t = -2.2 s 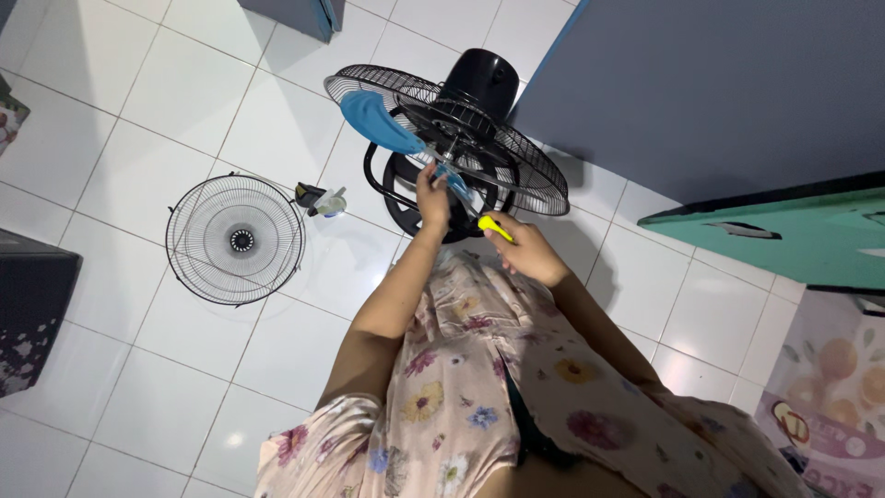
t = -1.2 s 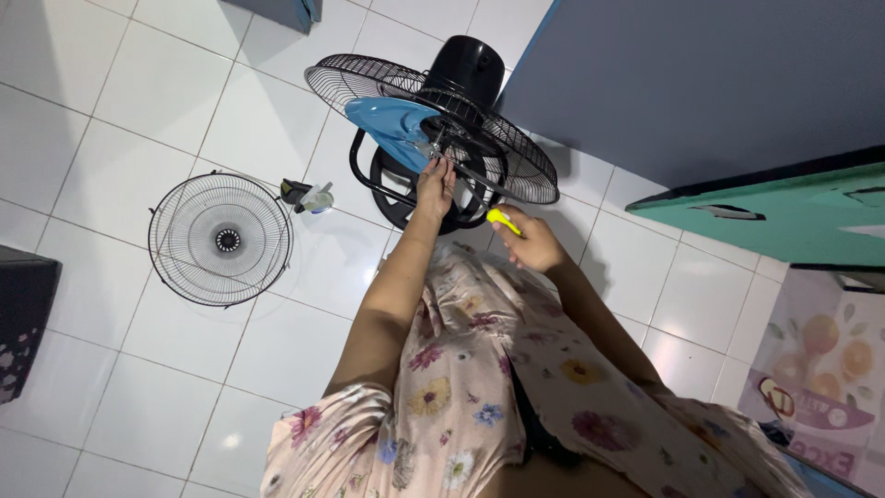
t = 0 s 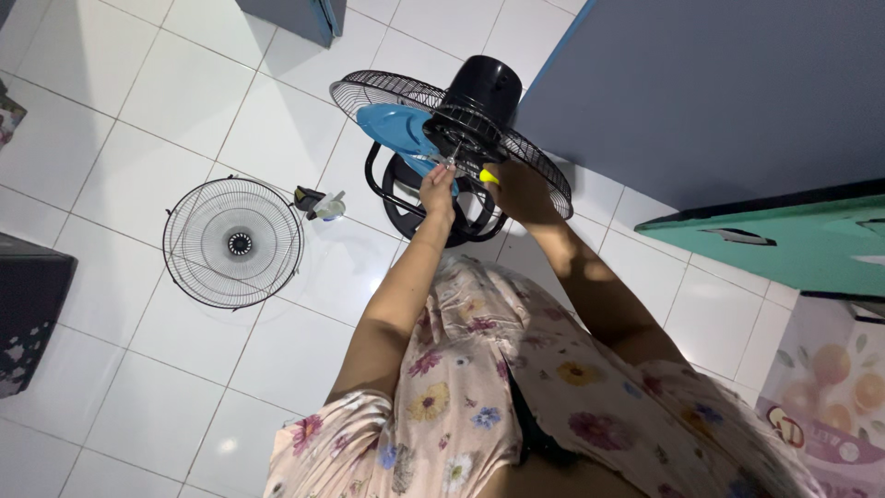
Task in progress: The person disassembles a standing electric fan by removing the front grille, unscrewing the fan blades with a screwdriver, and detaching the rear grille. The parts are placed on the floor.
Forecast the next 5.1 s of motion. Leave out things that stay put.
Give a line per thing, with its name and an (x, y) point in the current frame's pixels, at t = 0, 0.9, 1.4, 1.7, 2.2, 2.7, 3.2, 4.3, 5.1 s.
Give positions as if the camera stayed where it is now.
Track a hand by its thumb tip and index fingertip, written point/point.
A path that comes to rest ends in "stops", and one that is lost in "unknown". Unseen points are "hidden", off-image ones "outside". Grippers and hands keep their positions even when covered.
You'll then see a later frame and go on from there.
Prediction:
blue three-blade fan propeller: (420, 148) (425, 153) (423, 149) (423, 148) (423, 147) (427, 152) (439, 155) (438, 154) (431, 153)
yellow-handled screwdriver: (488, 177) (484, 170) (478, 168) (476, 164) (470, 158) hidden hidden (471, 163) (469, 167)
left hand: (453, 164)/(443, 162) (453, 168)/(443, 162) (449, 167)/(444, 160) (448, 166)/(445, 161) (449, 164)/(442, 160) (466, 160)/(470, 170) (473, 163)/(471, 164) (465, 173)/(463, 171) (461, 171)/(463, 166)
right hand: (485, 182)/(486, 166) (487, 172)/(487, 177) (485, 171)/(487, 176) (481, 161)/(484, 160) (467, 146)/(482, 144) (475, 159)/(484, 154) (477, 161)/(484, 164) (477, 163)/(485, 153) (466, 171)/(473, 153)

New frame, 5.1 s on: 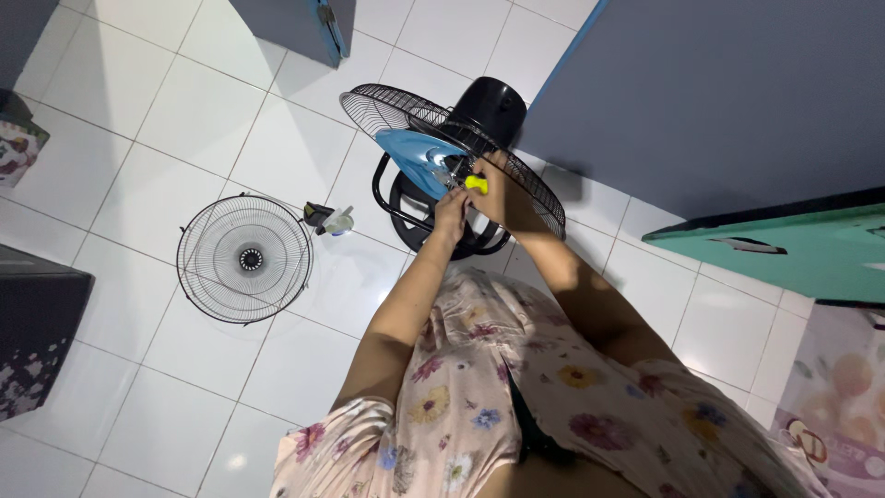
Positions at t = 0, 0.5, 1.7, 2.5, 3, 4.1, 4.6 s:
right hand: (471, 187)/(478, 169) (465, 176)/(476, 164) (466, 174)/(470, 173) (464, 180)/(464, 154) (458, 182)/(461, 164) stops

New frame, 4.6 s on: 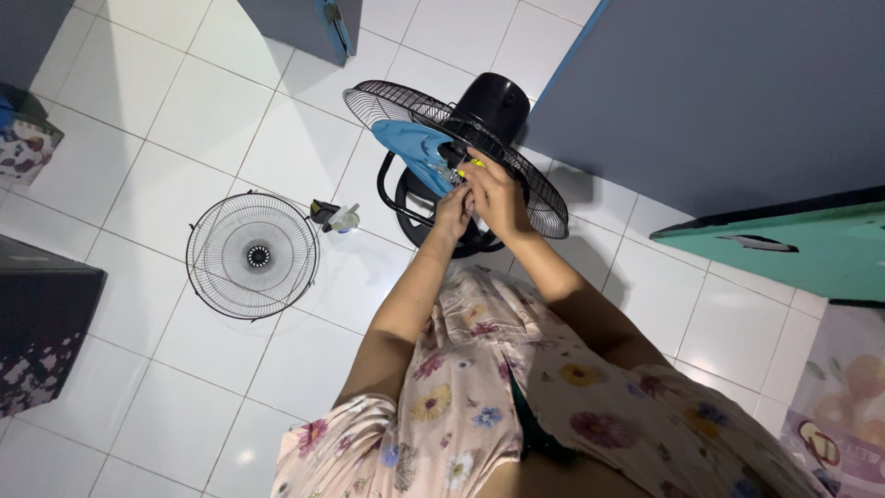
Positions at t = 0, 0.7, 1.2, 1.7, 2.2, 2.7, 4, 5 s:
blue three-blade fan propeller: (436, 166) (432, 164) (432, 165) (433, 165) (434, 163) (435, 165) (427, 175) (387, 209)
yellow-handled screwdriver: (470, 167) (460, 171) (461, 173) (461, 169) (478, 164) (474, 178) (473, 189) (426, 218)
left hand: (467, 180)/(471, 181) (466, 181)/(470, 179) (467, 177)/(472, 177) (467, 181)/(469, 181) (467, 181)/(469, 181) (469, 181)/(470, 180) (462, 187)/(464, 188) (416, 215)/(412, 214)
right hand: (472, 178)/(463, 166) (460, 180)/(454, 160) (454, 179)/(457, 163) (463, 174)/(462, 159) (469, 177)/(468, 167) (476, 185)/(471, 164) (491, 205)/(482, 198) (457, 228)/(446, 230)

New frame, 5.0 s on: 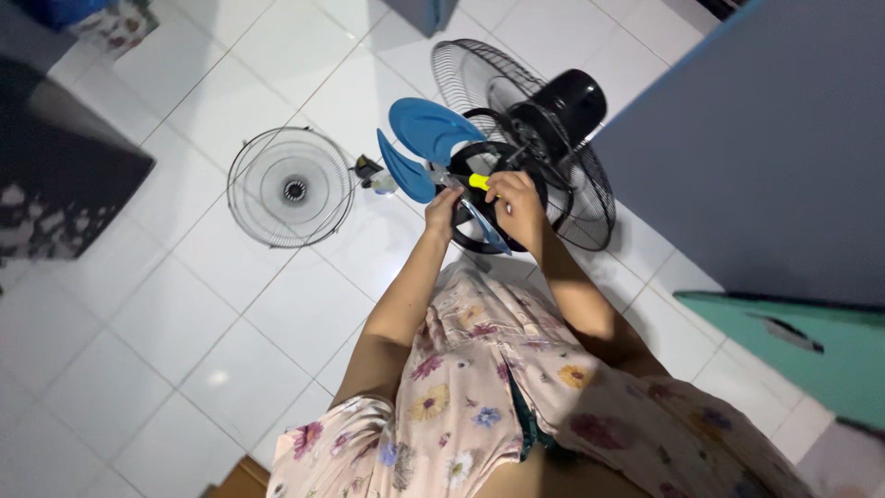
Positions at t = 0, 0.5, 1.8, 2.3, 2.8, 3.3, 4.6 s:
blue three-blade fan propeller: (437, 172) (394, 196) (312, 277) (250, 294) (208, 293) (187, 228) (198, 167)
yellow-handled screwdriver: (477, 181) (438, 199) (384, 253) (364, 249) (309, 233) (289, 166) (297, 123)
left hand: (463, 186)/(459, 184) (422, 200)/(418, 198) (336, 274)/(338, 280) (278, 300)/(276, 303) (249, 292)/(234, 295) (228, 237)/(215, 239) (216, 178)/(212, 181)
right hand: (503, 200)/(493, 198) (467, 208)/(457, 210) (411, 234)/(403, 231) (337, 220)/(342, 216) (284, 237)/(284, 230) (266, 170)/(267, 166) (281, 128)/(285, 126)

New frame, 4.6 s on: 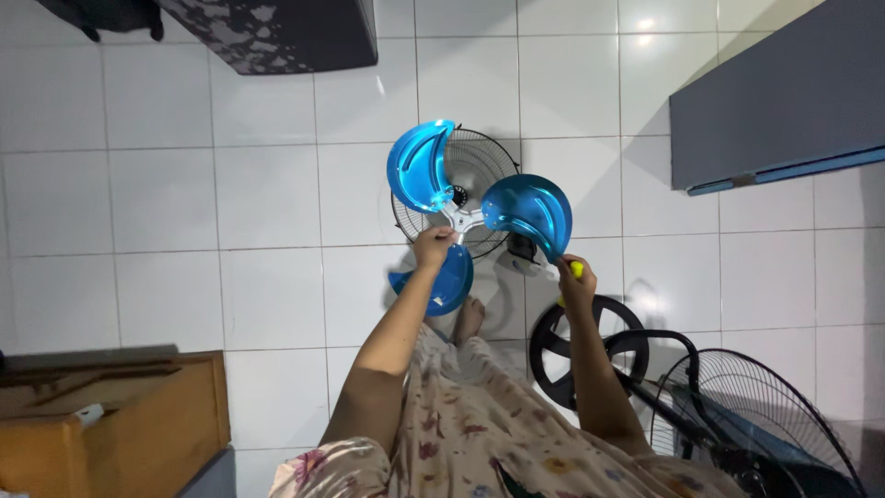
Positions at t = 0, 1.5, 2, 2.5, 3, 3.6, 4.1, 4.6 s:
blue three-blade fan propeller: (460, 219) (450, 201) stops
yellow-handled screwdriver: (575, 271) (514, 228) (505, 229) (500, 240) (502, 239) (505, 231) (507, 240) (523, 253)
left hand: (459, 230)/(452, 226) (451, 207)/(449, 202) (449, 207)/(448, 201) (450, 206)/(449, 202) (446, 211)/(444, 198) (435, 224)/(435, 210) (431, 235)/(430, 220) (448, 260)/(444, 244)
right hand: (558, 260)/(561, 258) (504, 221)/(508, 222) (496, 221)/(503, 217) (492, 225)/(498, 217) (492, 225)/(498, 215) (494, 231)/(502, 219) (496, 239)/(503, 224) (507, 252)/(517, 234)

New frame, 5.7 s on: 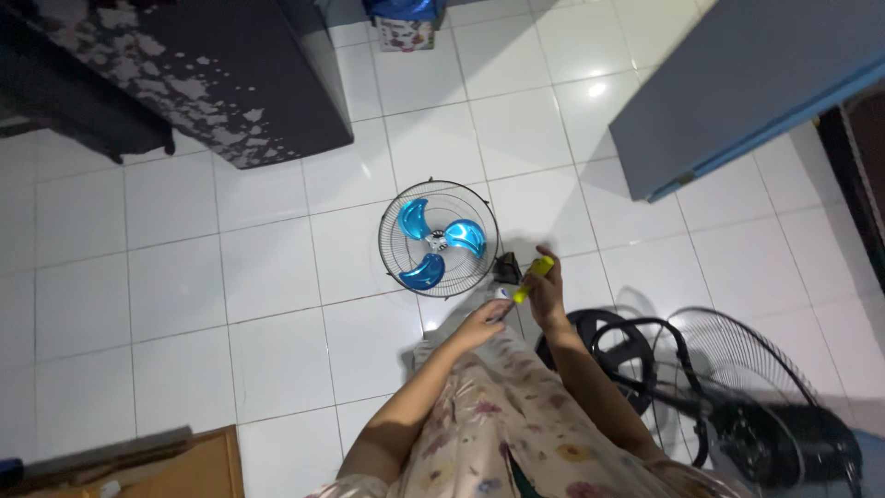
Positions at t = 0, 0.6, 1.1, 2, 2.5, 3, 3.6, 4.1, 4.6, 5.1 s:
yellow-handled screwdriver: (527, 288) (558, 334) (539, 410) (578, 484) (650, 489) (661, 474) (671, 472) (679, 472) (683, 475) (691, 480)
left hand: (505, 325)/(513, 299) (517, 339)/(525, 341) (510, 384)/(514, 384) (598, 470)/(608, 472) (758, 453)/(781, 460) (811, 463)/(854, 466) (839, 470)/(875, 484) (841, 460)/outside (822, 448)/(874, 487) (830, 475)/(861, 485)
right hand: (528, 276)/(538, 248) (563, 331)/(586, 320) (535, 424)/(552, 420) (575, 481)/(573, 467) (668, 488)/(681, 482) (680, 471)/(689, 465) (688, 470)/(700, 467) (689, 470)/(704, 466) (697, 470)/(710, 468) (701, 473)/(712, 467)

